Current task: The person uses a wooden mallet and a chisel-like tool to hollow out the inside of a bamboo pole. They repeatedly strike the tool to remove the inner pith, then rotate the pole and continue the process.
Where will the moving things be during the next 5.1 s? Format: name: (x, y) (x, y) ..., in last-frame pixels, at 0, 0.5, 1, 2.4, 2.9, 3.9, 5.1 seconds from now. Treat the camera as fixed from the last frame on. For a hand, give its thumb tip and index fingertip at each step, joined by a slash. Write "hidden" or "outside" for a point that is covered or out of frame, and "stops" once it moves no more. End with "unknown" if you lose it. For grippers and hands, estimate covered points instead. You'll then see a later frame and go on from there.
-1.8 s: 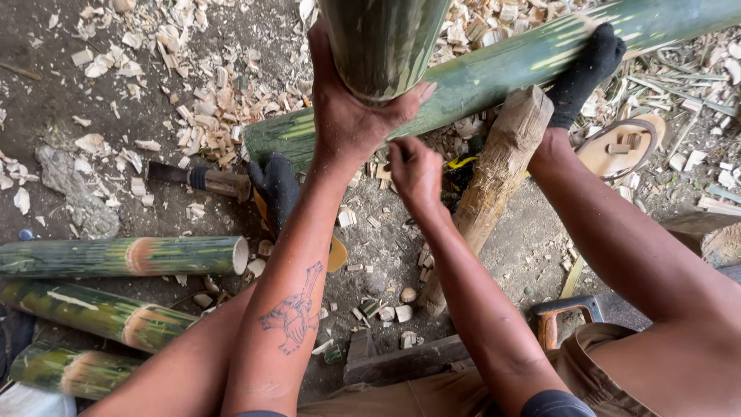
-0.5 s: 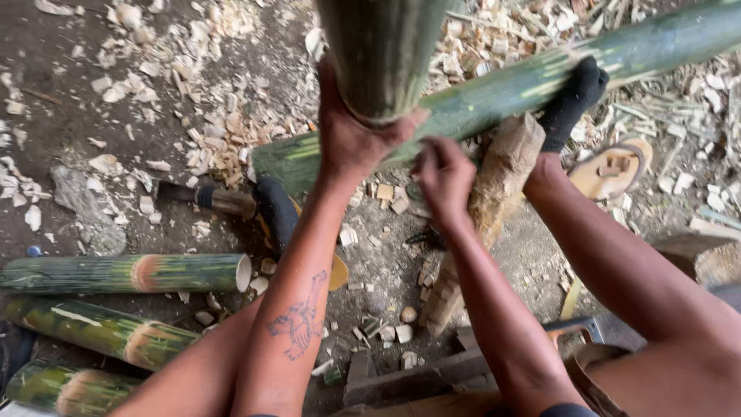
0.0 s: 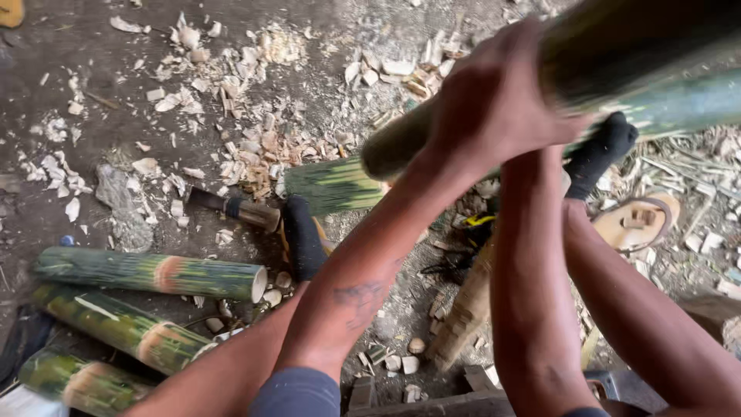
short green bamboo section: (567, 64) (337, 65) (310, 83) stops
wooden log mallet: (475, 290) (475, 290) (475, 290) (439, 169) (455, 183) (458, 99) (421, 132)
wooden-handled chisel: (234, 207) (234, 207) (234, 207) (246, 99) (350, 74) (353, 78) hidden
small blue pen: hidden (407, 117) (407, 221) (397, 248) stops
left hand: (562, 102)/(543, 8) (352, 104)/(331, 48) (389, 201)/(385, 129) (273, 112)/(246, 80) (387, 69)/(376, 65) (378, 70)/(371, 65) (413, 96)/(393, 86)
right hand: (482, 59)/(473, 55) (416, 125)/(419, 119) (409, 215)/(413, 211) (439, 243)/(463, 211) (461, 263)/(494, 214) (475, 196)/(502, 65) (486, 220)/(473, 113)

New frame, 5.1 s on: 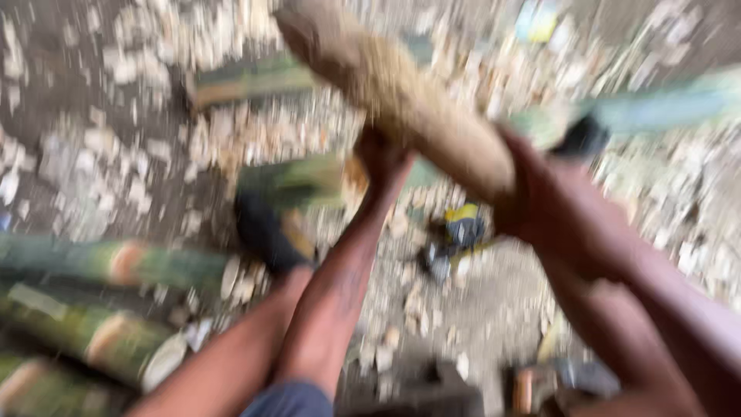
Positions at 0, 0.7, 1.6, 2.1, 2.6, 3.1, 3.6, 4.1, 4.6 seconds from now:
wooden log mallet: (434, 122) (511, 116) (510, 107) (503, 127) (551, 136) (497, 138) (465, 122) (484, 129) (471, 145)
wooden-handled chisel: hidden (370, 61) (387, 99) (382, 84) (389, 91) (389, 95) (392, 114) (415, 122) (399, 147)
left hand: (414, 84)/(394, 71) (395, 68)/(392, 76) (411, 101)/(407, 98) (407, 93)/(402, 92) (410, 102)/(407, 98) (406, 103)/(402, 104) (432, 112)/(423, 105) (430, 116)/(415, 118) (410, 124)/(403, 132)
right hand: (488, 215)/(482, 106) (506, 223)/(556, 118) (516, 212)/(549, 72) (498, 229)/(555, 121) (523, 230)/(599, 116) (507, 242)/(556, 128) (511, 239)/(534, 137) (515, 236)/(551, 127) (499, 254)/(536, 161)

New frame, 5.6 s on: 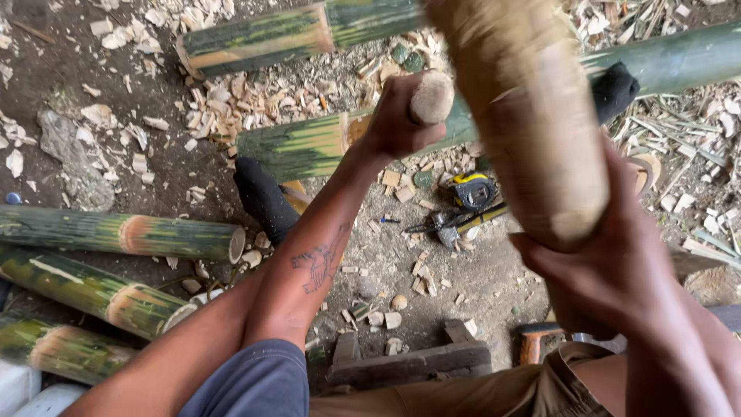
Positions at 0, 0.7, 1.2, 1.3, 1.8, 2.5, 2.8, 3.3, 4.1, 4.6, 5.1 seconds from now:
wooden log mallet: (533, 122) (586, 131) (558, 135) (512, 125) (483, 121) (485, 149) (459, 166) (479, 137) (444, 108) (437, 102) (400, 106)
wooden-handled chisel: (428, 101) (397, 76) (414, 91) (416, 92) (420, 109) (326, 112) (321, 82) (340, 53) (338, 60) hidden hidden
left hand: (443, 118)/(435, 105) (418, 103)/(410, 90) (431, 116)/(429, 102) (435, 118)/(434, 107) (437, 118)/(434, 109) (328, 88)/(309, 60) (278, 30)/(297, 35) (368, 57)/(354, 55) (361, 67)/(352, 58) (376, 68)/(356, 56) (377, 87)/(345, 81)
right hand: (517, 245)/(587, 137) (535, 251)/(625, 141) (514, 247)/(606, 126) (499, 236)/(572, 112) (490, 238)/(542, 122) (472, 245)/(520, 180) (456, 248)/(499, 188) (474, 252)/(526, 155) (470, 211)/(507, 88) (474, 209)/(503, 78) (466, 208)/(486, 91)

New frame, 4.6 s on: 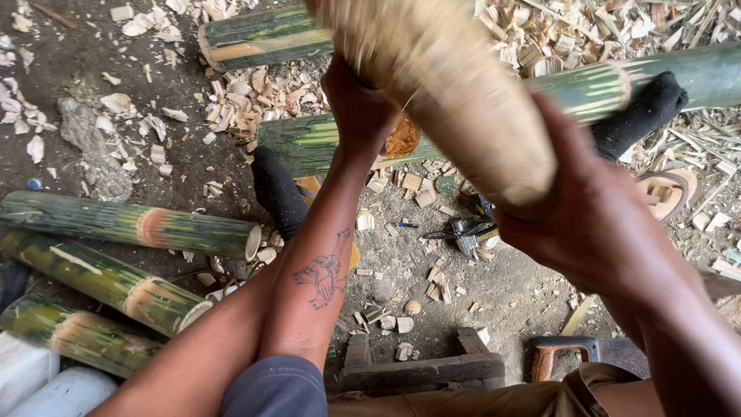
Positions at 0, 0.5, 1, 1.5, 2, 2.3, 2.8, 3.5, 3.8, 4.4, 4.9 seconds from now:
wooden log mallet: (463, 104) (425, 107) (420, 107) (431, 130) (451, 154) (455, 149) (497, 102) (432, 76) (371, 98) (448, 73) (471, 116)
wooden-handled chisel: hidden hidden hidden hidden (329, 56) (322, 62) (331, 77) (327, 90) (333, 92) (344, 96) (309, 72)
left hand: (398, 66)/(379, 54) (397, 86)/(366, 79) (396, 84)/(379, 67) (393, 96)/(371, 82) (363, 45)/(350, 36) (352, 59)/(351, 54) (363, 69)/(351, 66) (357, 78)/(343, 72) (360, 92)/(343, 76) (372, 99)/(364, 105) (340, 63)/(334, 73)
right hand: (495, 214)/(533, 81) (488, 212)/(515, 94) (472, 226)/(489, 101) (480, 235)/(508, 131) (459, 240)/(497, 175) (462, 246)/(495, 174) (484, 221)/(548, 99) (484, 213)/(524, 65) (461, 191)/(445, 58) (466, 205)/(492, 33) (505, 244)/(540, 133)

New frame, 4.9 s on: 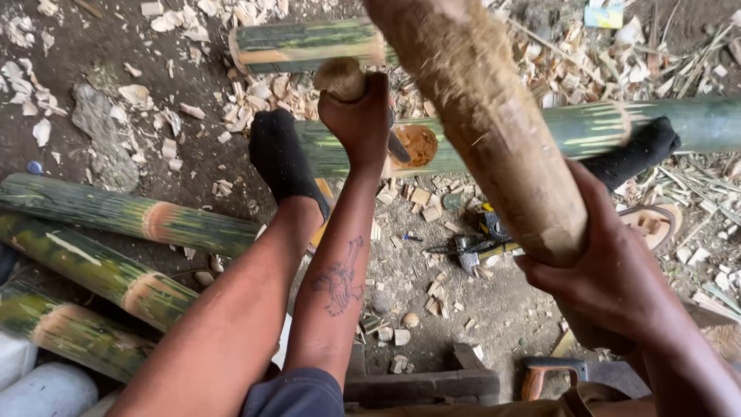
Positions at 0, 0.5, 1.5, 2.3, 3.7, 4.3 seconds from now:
wooden log mallet: (504, 145) (552, 131) (464, 135) (536, 156) (508, 167) (488, 156)
wooden-handled chisel: (346, 86) (348, 102) (370, 129) (393, 122) hidden (445, 210)
left hand: (378, 81)/(371, 89) (381, 97)/(372, 102) (391, 117)/(390, 108) (405, 96)/(387, 83) (463, 143)/(462, 126) (449, 189)/(449, 190)
right hand: (528, 269)/(569, 168) (551, 257)/(626, 130) (511, 254)/(527, 123) (544, 281)/(589, 192) (548, 294)/(587, 187) (506, 287)/(550, 207)

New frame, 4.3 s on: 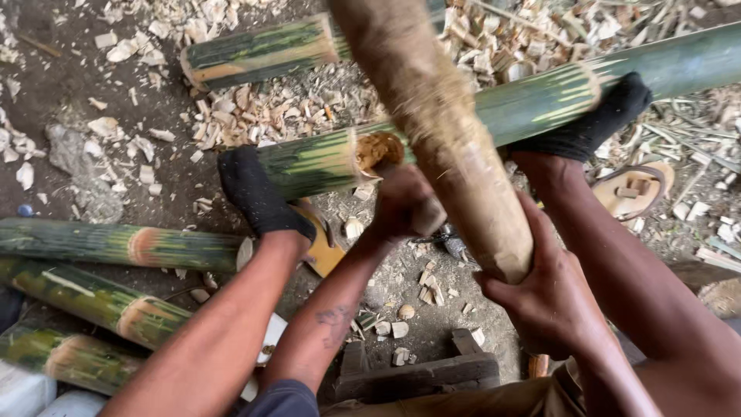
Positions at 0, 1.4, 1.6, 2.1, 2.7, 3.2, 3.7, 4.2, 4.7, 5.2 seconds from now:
wooden log mallet: (452, 156) (524, 158) (525, 160) (482, 154) (424, 167) (499, 164) (472, 155) (424, 172) (423, 195) (517, 163)
wooden-handled chisel: (424, 212) (366, 145) (376, 150) (375, 178) (371, 171) (366, 162) (383, 163) (391, 192) (398, 220) (363, 162)
left hand: (424, 192)/(426, 192) (389, 149)/(393, 144) (390, 162)/(395, 154) (395, 189)/(392, 167) (414, 189)/(412, 164) (384, 160)/(380, 162) (406, 170)/(408, 155) (430, 173)/(425, 164) (419, 207)/(419, 194) (398, 160)/(392, 154)
right hand: (484, 286)/(521, 200) (521, 300)/(596, 180) (526, 303)/(596, 182) (519, 283)/(570, 162) (486, 287)/(507, 188) (511, 301)/(562, 196) (511, 282)/(553, 173) (480, 295)/(496, 191) (476, 316)/(502, 221) (503, 291)/(562, 211)

